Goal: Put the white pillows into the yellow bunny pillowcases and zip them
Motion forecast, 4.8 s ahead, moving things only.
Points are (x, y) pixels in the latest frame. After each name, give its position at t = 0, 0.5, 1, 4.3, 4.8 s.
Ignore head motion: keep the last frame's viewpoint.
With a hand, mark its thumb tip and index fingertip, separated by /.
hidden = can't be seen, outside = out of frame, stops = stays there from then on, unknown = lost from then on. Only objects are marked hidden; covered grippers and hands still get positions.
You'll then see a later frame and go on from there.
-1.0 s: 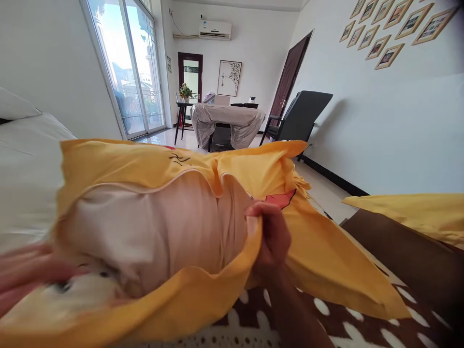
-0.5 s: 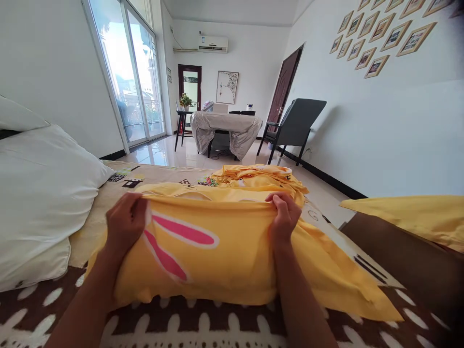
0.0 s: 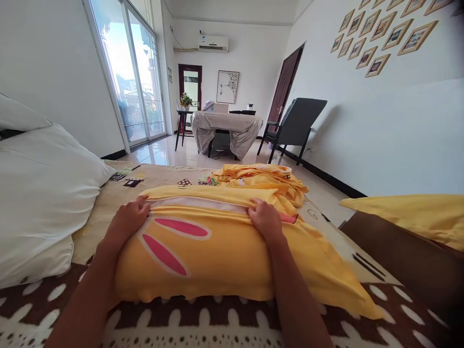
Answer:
yellow bunny pillowcase with white pillow: (210, 246) (210, 241) (201, 191) (142, 284) (195, 196)
left hand: (147, 204)/(148, 198) (144, 196)/(144, 201) (126, 202)/(127, 203) unknown
right hand: (250, 208)/(251, 201) (259, 198)/(257, 207) (250, 206)/(253, 219) (305, 165)/(316, 179) outside

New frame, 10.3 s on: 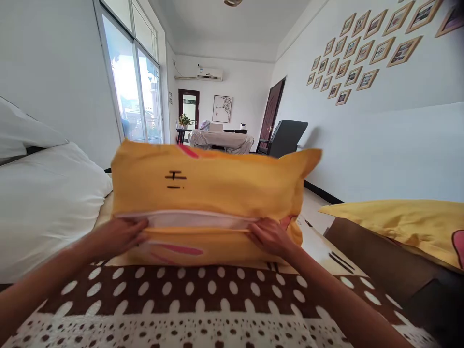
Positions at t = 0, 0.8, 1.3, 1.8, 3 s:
yellow bunny pillowcase with white pillow: (207, 203) (200, 223) (228, 225) (231, 221) (181, 169)
left hand: (145, 234)/(146, 228) (140, 225)/(149, 226) (167, 219)/(172, 219) (160, 207)/(157, 222) unknown
right hand: (251, 226)/(254, 233) (248, 225)/(250, 235) (242, 270)/(249, 288) (261, 270)/(271, 276) (265, 208)/(260, 211)

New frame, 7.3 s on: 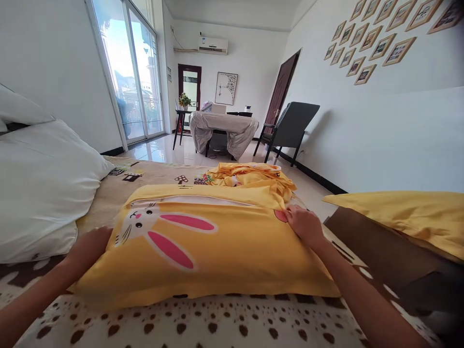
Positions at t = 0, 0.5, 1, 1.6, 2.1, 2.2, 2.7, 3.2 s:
yellow bunny pillowcase with white pillow: (207, 242) (200, 246) (210, 244) (207, 248) (206, 241) (209, 239) (197, 192) (177, 190)
left hand: (119, 248)/(115, 246) (121, 234)/(125, 247) (132, 228)/(131, 223) (140, 211)/(144, 196) (154, 194)/(153, 189) (150, 192)/(149, 195) (75, 139)/(79, 161) (125, 214)/(112, 223)
right hand: (282, 211)/(283, 215) (231, 211)/(235, 215) (214, 201)/(216, 209) (260, 216)/(271, 218) (253, 202)/(255, 207) (253, 200)/(256, 206) (292, 179)/(277, 182) (222, 209)/(228, 212)

